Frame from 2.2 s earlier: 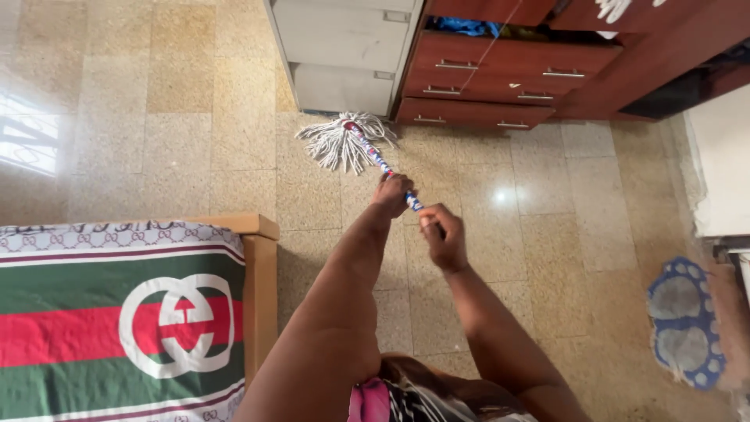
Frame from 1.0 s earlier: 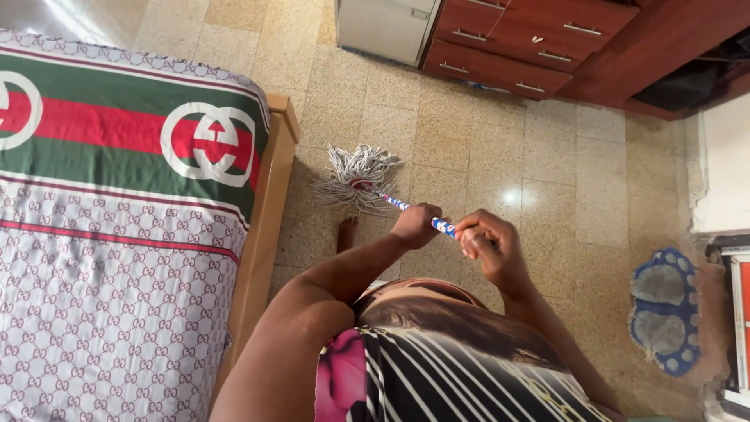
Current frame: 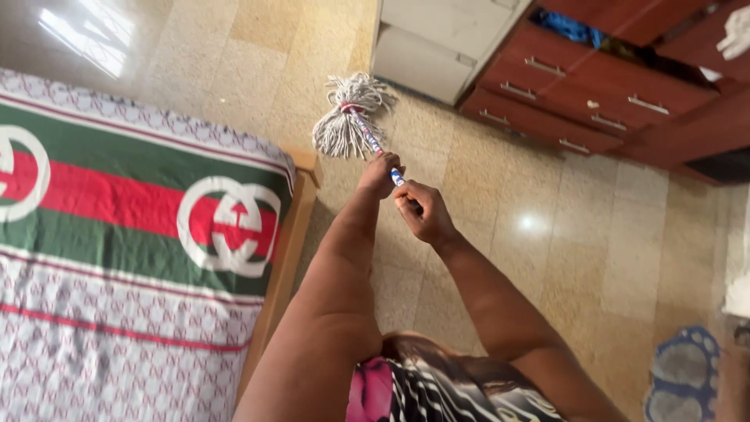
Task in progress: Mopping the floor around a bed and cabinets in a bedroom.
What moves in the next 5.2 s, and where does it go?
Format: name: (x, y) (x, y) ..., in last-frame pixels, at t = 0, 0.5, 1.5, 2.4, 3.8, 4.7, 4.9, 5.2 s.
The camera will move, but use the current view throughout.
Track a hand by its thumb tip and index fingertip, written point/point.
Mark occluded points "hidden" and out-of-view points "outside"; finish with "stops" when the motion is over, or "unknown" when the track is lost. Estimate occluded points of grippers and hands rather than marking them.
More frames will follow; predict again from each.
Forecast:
string mop with blue patterned handle: (359, 121) (335, 101) (414, 347) (340, 142) (474, 318) (553, 225) (579, 192) (596, 165)
left hand: (404, 169)/(397, 170) (401, 149)/(392, 151) (490, 353)/(475, 348) (397, 175)/(389, 177) (491, 371)/(483, 365) (529, 276)/(527, 271) (537, 249)/(538, 242) (554, 213)/(555, 214)
right hand: (399, 199)/(400, 200) (409, 167)/(403, 170) outside (407, 207)/(404, 205) outside (549, 306)/(548, 301) (563, 257)/(565, 253) (585, 211)/(581, 211)

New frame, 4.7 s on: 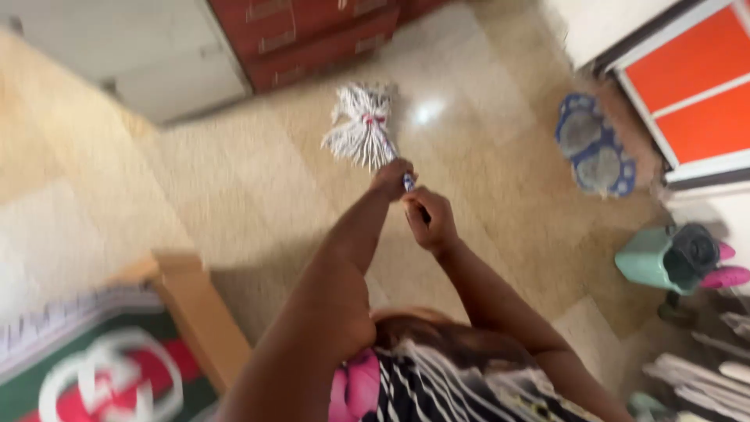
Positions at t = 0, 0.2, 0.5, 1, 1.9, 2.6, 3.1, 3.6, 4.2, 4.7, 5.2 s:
string mop with blue patterned handle: (376, 131) (373, 87) (366, 54) (367, 99) (408, 222) (446, 66) (469, 6) (468, 105) (480, 184) (493, 131) (529, 47)
left hand: (414, 173)/(409, 171) (402, 147)/(398, 142) (388, 110)/(389, 110) (406, 168)/(397, 163) (445, 269)/(435, 270) (449, 138)/(445, 134) (478, 90)/(467, 86) (481, 186)/(468, 180) (475, 234)/(471, 226) (488, 175)/(488, 178) (518, 110)/(514, 110)
right hand: (408, 204)/(404, 201) (390, 157)/(388, 152) (374, 107)/(373, 108) (397, 172)/(395, 171) (455, 322)/(454, 316) (458, 130)/(458, 129) (501, 60)/(493, 66) (503, 175)/(496, 178) (501, 249)/(494, 246) (514, 171)/(511, 171) (537, 74)/(534, 76)

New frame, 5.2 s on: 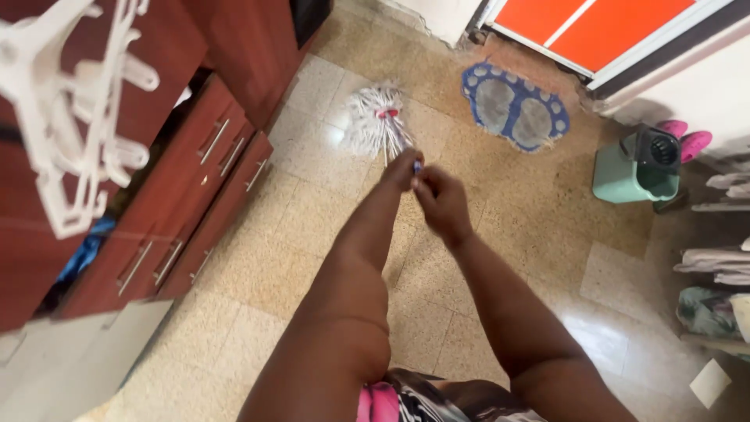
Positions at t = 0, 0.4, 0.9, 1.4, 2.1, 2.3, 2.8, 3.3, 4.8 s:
string mop with blue patterned handle: (390, 123) (389, 94) (406, 221) (447, 295) (405, 173) (387, 123) (372, 66) (395, 137) (433, 105)
left hand: (422, 161)/(419, 162) (421, 152)/(421, 143) (461, 266)/(456, 255) (489, 318)/(475, 318) (439, 223)/(432, 223) (427, 175)/(420, 175) (417, 132)/(407, 129) (451, 202)/(439, 196) (484, 166)/(473, 171)
right hand: (412, 184)/(411, 185) (414, 151)/(415, 155) (496, 311)/(494, 315) (524, 418)/(522, 414) (447, 269)/(447, 271) (424, 193)/(423, 195) (407, 131)/(406, 134) (467, 215)/(464, 219) (511, 176)/(508, 183)

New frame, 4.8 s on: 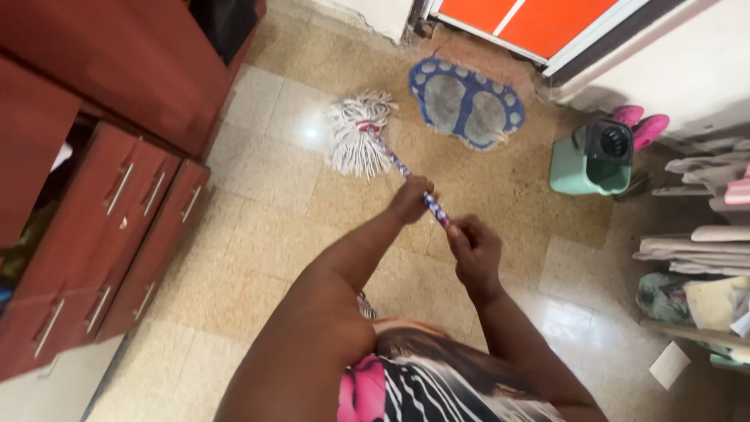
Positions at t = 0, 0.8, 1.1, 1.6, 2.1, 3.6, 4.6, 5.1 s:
string mop with blue patterned handle: (376, 138) (375, 107) (398, 220) (397, 279) (383, 193) (381, 293) (342, 185) (302, 84)
left hand: (439, 194)/(428, 199) (445, 156)/(436, 160) (476, 249)/(461, 251) (461, 286)/(444, 292) (445, 228)/(433, 233) (444, 306)/(436, 301) (403, 210)/(397, 213) (365, 140)/(354, 134)
right hand: (451, 228)/(448, 233) (464, 166)/(462, 175) (520, 289)/(514, 293) (483, 401)/(479, 378) (463, 294)/(462, 292) (467, 387)/(463, 382) (405, 269)/(403, 269) (334, 170)/(333, 165)

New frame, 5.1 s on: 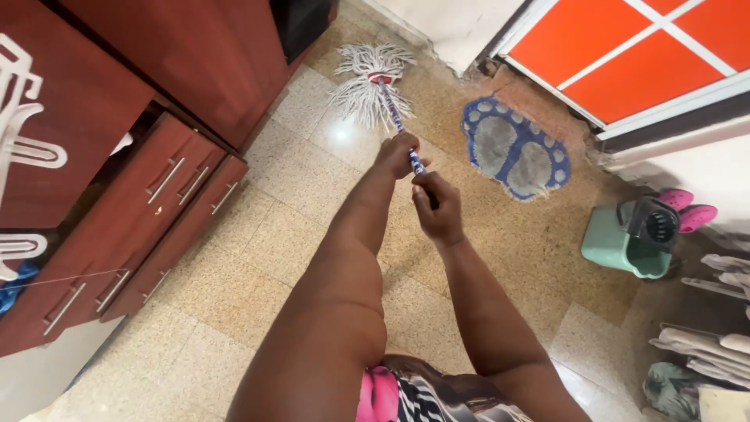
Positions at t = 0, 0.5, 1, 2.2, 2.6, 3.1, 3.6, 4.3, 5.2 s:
string mop with blue patterned handle: (386, 95) (393, 183) (415, 310) (377, 106) (378, 120) (400, 266) (387, 293) (334, 137) (333, 192)
left hand: (423, 163)/(414, 154) (425, 244)/(417, 237) (452, 331)/(446, 327) (409, 155)/(403, 147) (401, 171)/(401, 177) (441, 302)/(437, 295) (434, 320)/(433, 318) (382, 187)/(379, 186) (400, 242)/(391, 240)
right hand: (414, 191)/(413, 186) (413, 284)/(417, 273) outside/(461, 411) (413, 159)/(393, 168) (415, 216)/(400, 224) (514, 378)/(476, 368) outside (371, 238)/(372, 241) (402, 312)/(402, 311)

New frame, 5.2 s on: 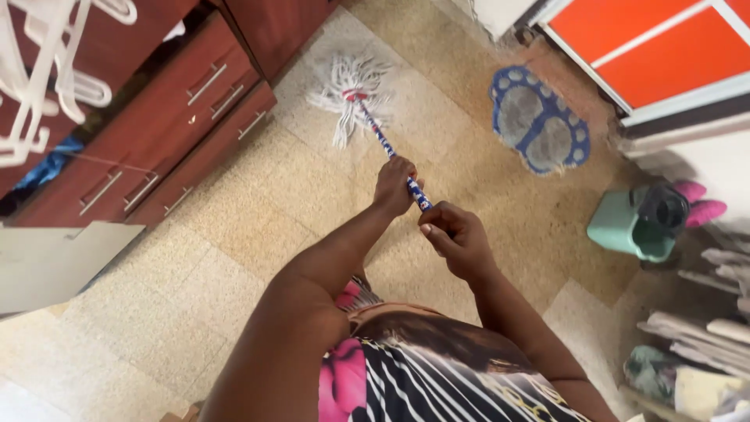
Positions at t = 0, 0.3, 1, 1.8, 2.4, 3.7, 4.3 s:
string mop with blue patterned handle: (364, 113) (399, 221) (448, 235) (485, 59) (485, 144) (426, 152) (380, 58)
left hand: (421, 180)/(413, 176) (464, 252)/(451, 255) (487, 264)/(488, 261) (492, 128)/(492, 121) (520, 206)/(510, 202) (456, 202)/(447, 202) (395, 128)/(394, 119)
right hand: (424, 228)/(424, 228) (504, 320)/(495, 313) (505, 344)/(503, 338) (506, 138)/(505, 142) (574, 233)/(569, 238) (468, 257)/(467, 258) (368, 148)/(369, 147)

